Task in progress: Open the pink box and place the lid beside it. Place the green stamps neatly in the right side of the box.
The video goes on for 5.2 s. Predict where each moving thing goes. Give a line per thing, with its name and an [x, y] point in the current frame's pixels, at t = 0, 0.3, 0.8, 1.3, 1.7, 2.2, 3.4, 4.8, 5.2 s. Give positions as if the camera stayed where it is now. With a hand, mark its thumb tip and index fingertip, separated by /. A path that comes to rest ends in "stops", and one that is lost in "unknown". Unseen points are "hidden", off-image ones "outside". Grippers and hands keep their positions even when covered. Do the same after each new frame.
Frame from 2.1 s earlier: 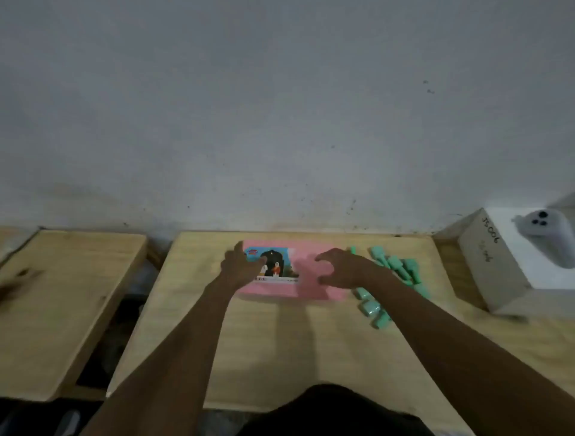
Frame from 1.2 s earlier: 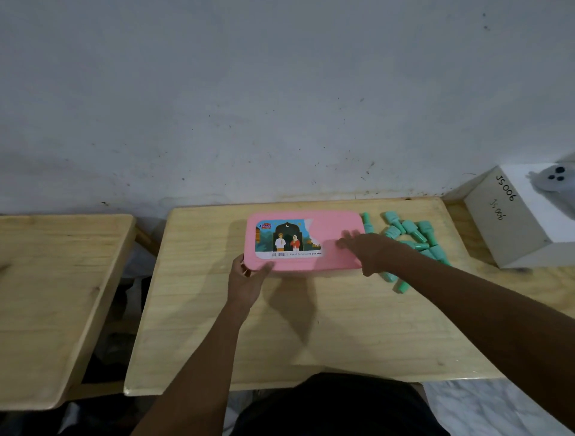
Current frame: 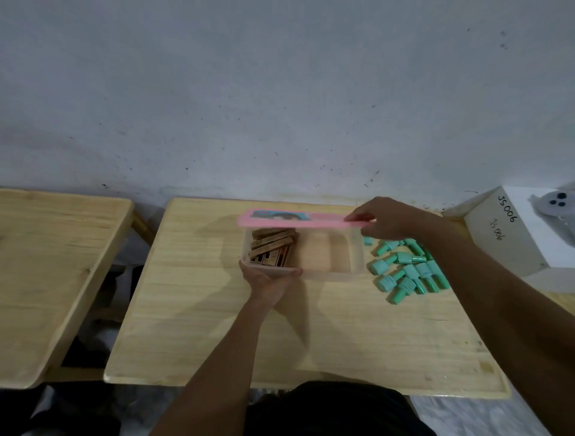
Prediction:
pink box lid with picture label: [304, 218] [315, 195] [229, 233] [207, 270] stops
green stamp: [368, 239] [368, 239] [368, 239] [368, 239] [368, 239] [368, 239] [390, 227] [347, 223] [330, 226]
green stamp: [382, 265] [382, 265] [382, 265] [382, 265] [382, 265] [382, 265] [382, 265] [383, 226] [353, 227]
left hand: [303, 270]/[243, 256] [267, 253]/[236, 255] [210, 242]/[211, 235] [175, 277]/[176, 280] [191, 274]/[173, 270] [244, 248]/[241, 243] [348, 234]/[347, 230] [350, 212]/[356, 216] [333, 222]/[331, 217]
right hand: [361, 229]/[343, 217] [333, 188]/[327, 177] [236, 300]/[224, 267] [342, 261]/[360, 240] [364, 263]/[367, 245] [365, 254]/[363, 246] [385, 228]/[386, 239] [384, 219]/[381, 224] [351, 228]/[354, 223]

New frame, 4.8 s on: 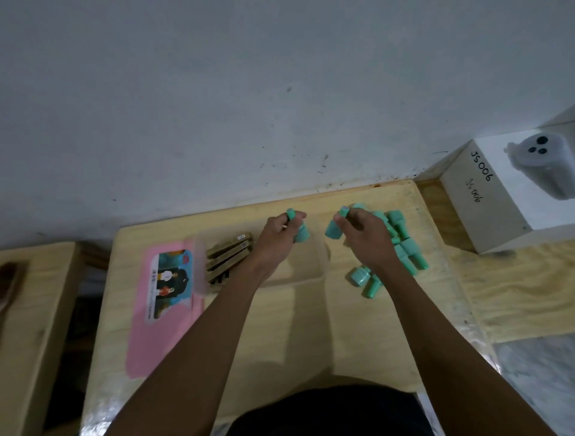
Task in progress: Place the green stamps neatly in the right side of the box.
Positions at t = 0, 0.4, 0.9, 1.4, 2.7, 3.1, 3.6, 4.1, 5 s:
green stamp: [298, 227] [282, 232] [290, 228] stops
green stamp: [337, 225] [309, 228] stops
green stamp: [360, 275] hidden hidden hidden [370, 267] [366, 263] [361, 260] [289, 228] [291, 236]
green stamp: [373, 286] [373, 286] [373, 286] [373, 286] [381, 277] [378, 274] [371, 274] [337, 233] [307, 235]
left hand: [299, 215]/[308, 216] [284, 228]/[282, 221] [295, 228]/[295, 219] [295, 228]/[291, 220] [373, 271]/[369, 256] [366, 268]/[359, 262] [365, 246]/[361, 246] [294, 230]/[291, 226] [295, 236]/[293, 229]
right hand: [337, 214]/[337, 219] [308, 228]/[311, 221] [311, 231]/[316, 223] [312, 231]/[313, 221] [383, 285]/[386, 290] [369, 279]/[376, 288] [373, 280]/[374, 282] [341, 233]/[343, 220] [316, 236]/[314, 227]

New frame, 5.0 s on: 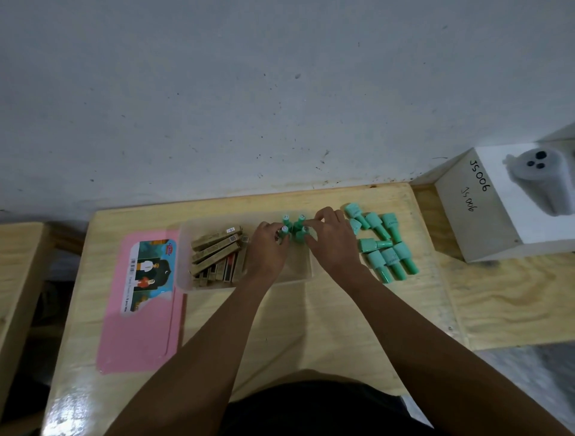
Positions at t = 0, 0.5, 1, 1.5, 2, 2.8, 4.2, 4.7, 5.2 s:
green stamp: [379, 265] [379, 265] [379, 265] [380, 263] [384, 269] [320, 234] [285, 238] stops
green stamp: [394, 262] [394, 262] [394, 262] [393, 260] [406, 267] [368, 240] [302, 236] stops
left hand: [288, 233]/[286, 226] [288, 231]/[287, 225] [367, 267]/[364, 261] [370, 276]/[382, 258] [379, 267]/[376, 258] [324, 233]/[327, 233] [288, 242]/[284, 239] [314, 239]/[307, 235] [382, 257]/[374, 236]
right hand: [309, 235]/[308, 225] [309, 234]/[309, 221] [414, 290]/[410, 283] [401, 272]/[400, 268] [415, 270]/[418, 268] [384, 232]/[379, 233] [307, 239]/[304, 229] [375, 240]/[374, 229] [409, 263]/[417, 250]

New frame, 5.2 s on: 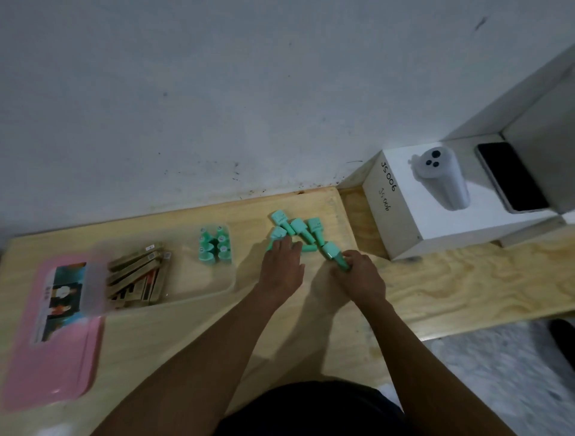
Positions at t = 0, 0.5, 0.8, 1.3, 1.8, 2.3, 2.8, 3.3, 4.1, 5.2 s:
green stamp: [305, 248] [307, 250] [288, 256] [198, 256] [192, 266] [205, 259] stops
green stamp: [335, 254] [341, 252] [326, 256] [241, 259] [216, 264] [218, 263] [219, 263] [224, 260] stops
green stamp: [276, 236] [276, 236] [276, 236] [276, 236] [276, 236] [276, 236] [276, 236] [276, 236] [276, 239] [245, 238]
green stamp: [316, 230] [316, 230] [316, 230] [316, 230] [316, 230] [316, 230] [316, 230] [316, 230] [316, 229] [295, 235]
left hand: [304, 262]/[298, 242] [304, 251]/[303, 246] [288, 242]/[298, 248] [191, 248]/[194, 249] [184, 260]/[187, 259] [203, 262]/[205, 253] [207, 262]/[205, 254] [210, 262]/[201, 253] [275, 249]/[267, 244] [243, 228]/[245, 222]
right hand: [332, 266]/[342, 253] [356, 251]/[350, 254] [343, 238]/[335, 250] [253, 242]/[251, 248] [215, 258]/[228, 260] [220, 259]/[226, 252] [221, 258]/[225, 250] [245, 253]/[248, 242] [320, 239]/[323, 236] [313, 230]/[309, 228]

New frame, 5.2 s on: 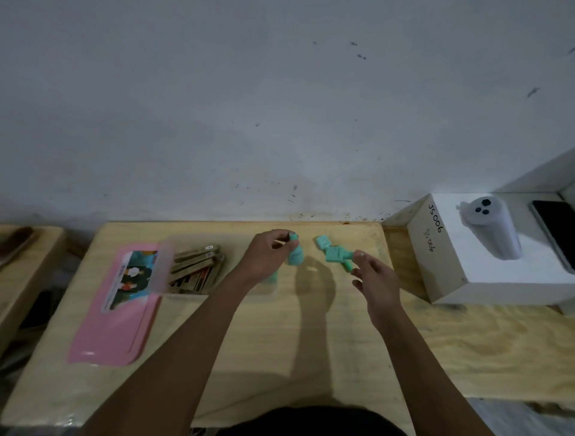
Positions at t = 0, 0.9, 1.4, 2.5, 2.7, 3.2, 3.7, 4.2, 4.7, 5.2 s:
green stamp: [295, 250] [254, 267] [254, 268] [254, 278] stops
green stamp: [339, 255] [268, 277] stops
green stamp: [323, 244] [323, 244] [323, 244] [323, 244] [323, 244] [326, 244] [328, 260] [326, 240] [300, 238] [242, 248]
green stamp: [348, 265] [348, 265] [348, 265] [348, 265] [348, 265] [348, 265] [343, 256] [363, 247] [341, 245] [278, 263]
left hand: [295, 239]/[297, 236] [253, 260]/[254, 251] [252, 270]/[254, 260] [257, 281]/[256, 270] [260, 276]/[254, 265] [330, 262]/[333, 242] [324, 256]/[333, 243] [338, 240]/[326, 244] [303, 224]/[305, 229] [243, 237]/[238, 240]
right hand: [357, 253]/[353, 251] [272, 272]/[270, 263] [274, 272]/[270, 269] [296, 274]/[296, 266] [335, 275]/[336, 269] [357, 272]/[362, 265] [341, 263]/[353, 257] [370, 244]/[370, 247] [358, 227]/[352, 244] [281, 245]/[287, 251]

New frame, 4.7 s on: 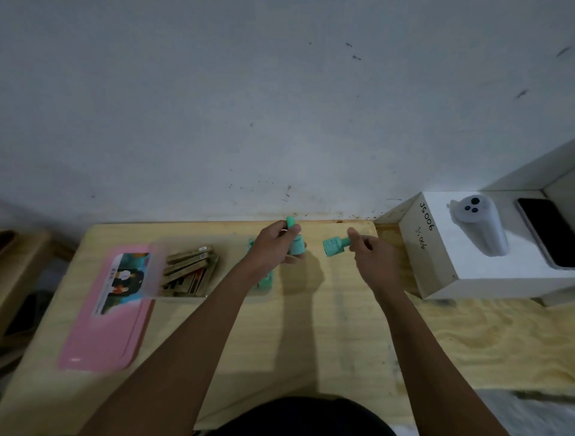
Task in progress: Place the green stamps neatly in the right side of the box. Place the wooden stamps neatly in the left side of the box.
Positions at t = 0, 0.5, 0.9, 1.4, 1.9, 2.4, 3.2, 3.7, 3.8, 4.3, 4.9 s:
green stamp: [295, 238] [233, 251] [237, 273] [238, 280] [239, 284] [246, 286] [244, 290] hidden hidden hidden hidden
green stamp: [336, 245] [273, 265] [257, 284] [258, 285] [258, 286] [257, 288] stops
left hand: [298, 224]/[301, 230] [238, 240]/[234, 243] [240, 264]/[234, 260] [245, 277]/[238, 273] [242, 285]/[241, 286] [250, 289]/[250, 285] [208, 267]/[208, 262] [142, 271]/[149, 279] [140, 272]/[146, 282] [144, 274]/[151, 275] [148, 279]/[155, 277]
right hand: [353, 228]/[347, 244] [277, 247]/[283, 252] [260, 274]/[267, 270] [257, 283]/[269, 283] [268, 282]/[277, 277] [264, 284]/[267, 280] [261, 282]/[263, 275] [202, 278]/[203, 273] [198, 274]/[196, 269] [192, 279]/[185, 255] [193, 282]/[205, 258]

